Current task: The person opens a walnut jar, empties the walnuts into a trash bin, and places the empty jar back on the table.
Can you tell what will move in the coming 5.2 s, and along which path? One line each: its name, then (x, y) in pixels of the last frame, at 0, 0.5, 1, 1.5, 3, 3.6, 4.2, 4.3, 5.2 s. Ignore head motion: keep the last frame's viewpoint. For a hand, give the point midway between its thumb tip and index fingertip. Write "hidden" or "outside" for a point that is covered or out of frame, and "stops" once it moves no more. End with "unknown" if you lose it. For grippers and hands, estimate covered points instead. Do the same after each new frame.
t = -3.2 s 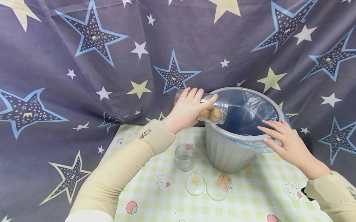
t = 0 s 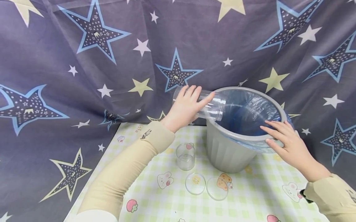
tall clear plastic jar: (201, 104) (201, 107) (201, 108) (189, 115) (158, 140) (153, 150) (158, 154) (159, 154) (161, 146)
left hand: (201, 104) (197, 108) (193, 110) (181, 118) (152, 141) (147, 151) (152, 151) (153, 150) (156, 143)

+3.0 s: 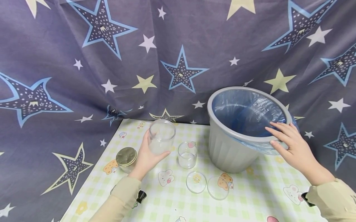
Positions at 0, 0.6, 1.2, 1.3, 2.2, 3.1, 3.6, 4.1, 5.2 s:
tall clear plastic jar: (161, 138) (156, 147) (161, 152) (161, 152) (163, 144) stops
left hand: (155, 139) (149, 148) (154, 149) (155, 147) (158, 141) (157, 143) (157, 143) (156, 145) (149, 147)

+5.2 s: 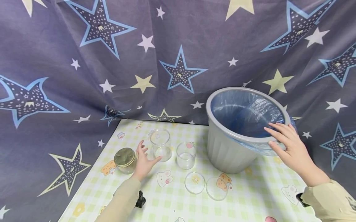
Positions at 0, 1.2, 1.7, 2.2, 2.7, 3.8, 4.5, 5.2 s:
left hand: (148, 147) (113, 158) (113, 160) (115, 161) (117, 161) (121, 159) (120, 158) (118, 159)

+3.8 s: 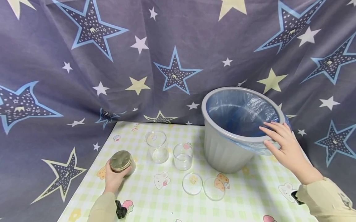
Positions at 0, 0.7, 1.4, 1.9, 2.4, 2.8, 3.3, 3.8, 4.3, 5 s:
small clear screw-top jar: (125, 166) (124, 166) (123, 166) (125, 165) (134, 165) (144, 165) (157, 168) (172, 168) (184, 173) (191, 175)
gold metal lid: (120, 160) (119, 160) (116, 161) (118, 159) (129, 159) (141, 160) (157, 161) (176, 164) (190, 169) (200, 173)
left hand: (118, 161) (116, 161) (114, 161) (117, 161) (127, 161) (138, 161) (154, 163) (171, 165) (184, 169) (192, 173)
right hand: (254, 133) (255, 133) (255, 133) (254, 133) (255, 134) (247, 149) (221, 167) (205, 165) (196, 168) (191, 170)

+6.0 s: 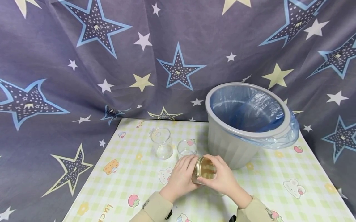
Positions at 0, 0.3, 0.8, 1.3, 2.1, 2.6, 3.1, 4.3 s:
small clear screw-top jar: (195, 171) (194, 172) (193, 178) (191, 183) (194, 178) (193, 179) (194, 184) (194, 178)
gold metal lid: (206, 169) (206, 171) (203, 177) (202, 184) (205, 176) (204, 178) (205, 184) (204, 177)
left hand: (197, 170) (196, 170) (195, 176) (195, 183) (196, 176) (195, 178) (196, 182) (194, 177)
right hand: (196, 167) (196, 169) (194, 177) (193, 186) (195, 171) (194, 177) (196, 184) (197, 171)

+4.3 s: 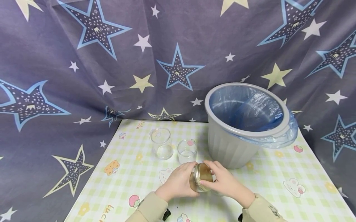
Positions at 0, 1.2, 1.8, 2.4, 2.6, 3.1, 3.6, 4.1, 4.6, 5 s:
gold metal lid: (204, 176) (204, 183) (205, 183) (207, 176) (206, 177) (206, 182) (205, 185) (203, 180) stops
left hand: (194, 177) (195, 181) (196, 182) (195, 178) (196, 178) (196, 181) (195, 184) (193, 181) stops
right hand: (197, 171) (195, 181) (196, 181) (196, 171) (195, 173) (197, 181) (197, 187) (196, 172) (193, 175) (194, 178)

